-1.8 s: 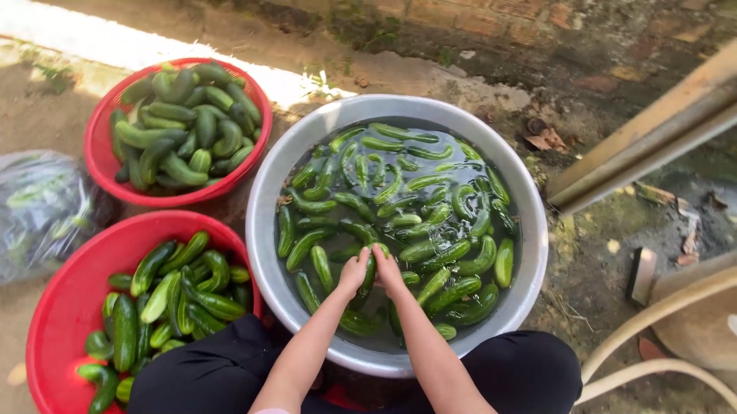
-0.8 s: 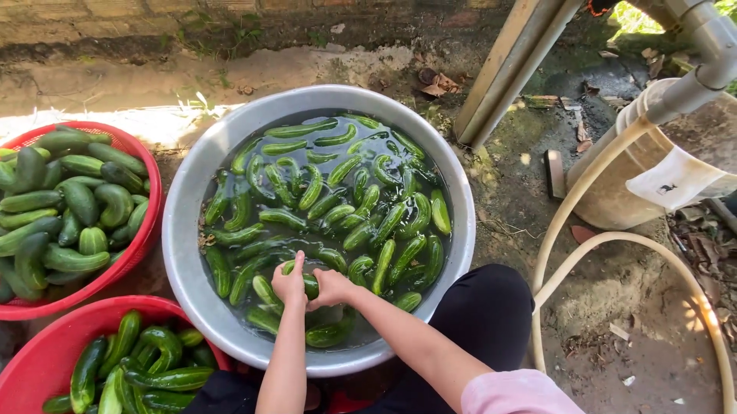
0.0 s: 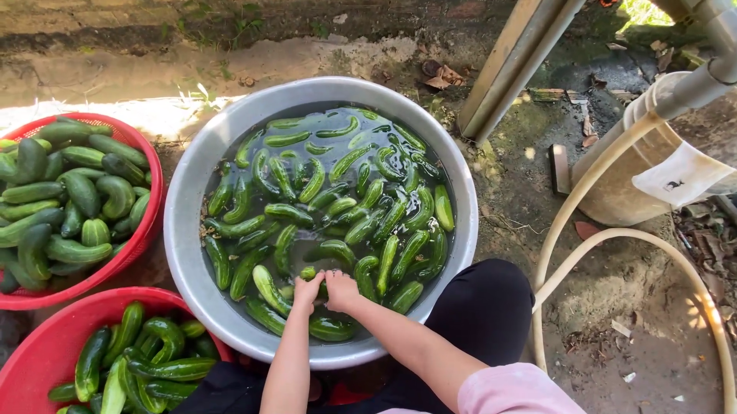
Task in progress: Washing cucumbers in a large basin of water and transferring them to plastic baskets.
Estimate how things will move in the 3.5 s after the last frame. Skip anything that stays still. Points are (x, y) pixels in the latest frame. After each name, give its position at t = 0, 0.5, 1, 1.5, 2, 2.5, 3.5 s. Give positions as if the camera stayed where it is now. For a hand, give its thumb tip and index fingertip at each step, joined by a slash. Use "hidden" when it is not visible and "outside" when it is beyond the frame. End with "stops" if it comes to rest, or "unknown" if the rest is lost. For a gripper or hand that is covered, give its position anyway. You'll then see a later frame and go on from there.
dark green cucumber: (317, 284) (302, 261) (305, 272) (302, 268) (309, 270) (318, 278) (306, 276)
left hand: (327, 268)/(304, 275) (317, 255)/(301, 247) (313, 261)/(299, 244) (316, 248)/(302, 256) (314, 253)/(302, 248) (313, 264)/(309, 259) (320, 263)/(303, 265)
right hand: (327, 304)/(330, 279) (296, 300)/(298, 279) (301, 294)/(306, 286) (301, 298)/(312, 280) (304, 292)/(309, 280) (317, 290)/(320, 295) (306, 304)/(317, 275)

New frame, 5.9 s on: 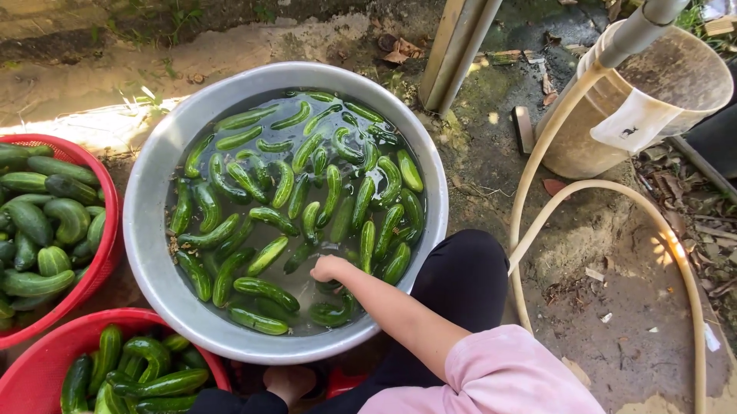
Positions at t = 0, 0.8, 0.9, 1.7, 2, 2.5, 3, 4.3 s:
thick curved green cucumber: hidden (302, 256) (301, 263) (297, 251) (288, 283) (291, 270) (297, 251) (311, 259)
left hand: (29, 334)/outside (302, 239)/(298, 251) (303, 247)/(297, 261) (293, 236)/(292, 235) (287, 247)/(279, 265) (299, 250)/(303, 255) (277, 229)/(285, 250) (293, 233)/(294, 246)
right hand: (308, 270)/(322, 269) (296, 274)/(302, 252) (309, 278)/(304, 254) (301, 275)/(305, 264) (307, 294)/(297, 277) (299, 291)/(299, 266) (293, 270)/(294, 267) (301, 252)/(295, 263)

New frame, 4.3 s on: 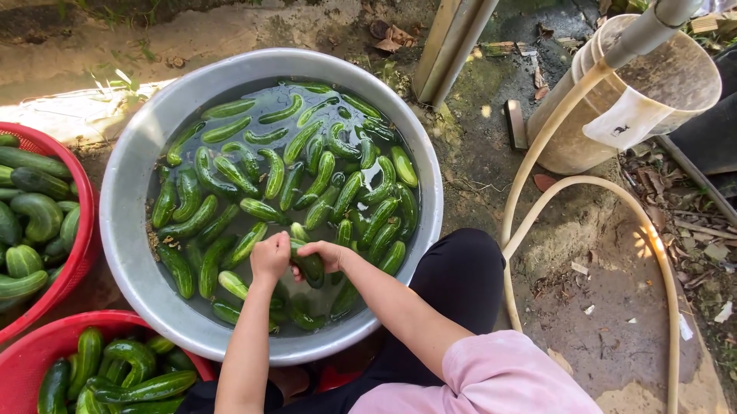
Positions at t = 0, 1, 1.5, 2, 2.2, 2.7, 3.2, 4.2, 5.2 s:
thick curved green cucumber: (306, 260) (282, 268) (287, 261) (286, 256) (287, 261) (290, 280) (293, 257) (285, 272) (276, 249)
left hand: (287, 234)/(288, 246) (283, 240)/(281, 254) (290, 242)/(287, 243) (294, 251)/(272, 246) (297, 250)/(278, 254) (298, 265)/(280, 267) (301, 242)/(284, 253) (292, 248)/(284, 253) (243, 232)/(271, 252)
right hand: (296, 253)/(290, 264) (296, 282)/(294, 266) (287, 284)/(287, 286) (293, 291)/(301, 285) (294, 294)/(304, 286) (302, 297)/(304, 279) (299, 290)/(308, 276) (299, 287)/(299, 269) (280, 268)/(280, 263)

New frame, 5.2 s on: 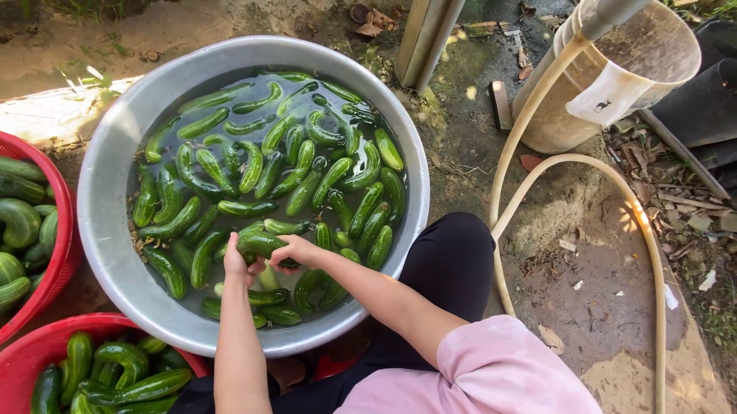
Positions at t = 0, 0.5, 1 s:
thick curved green cucumber: (265, 245) (285, 249) (280, 255)
left hand: (231, 230)/(260, 248) (269, 240)/(273, 252) (282, 236)/(285, 257)
right hand: (269, 264)/(269, 259) (288, 269)/(295, 241) (285, 267)/(285, 245)

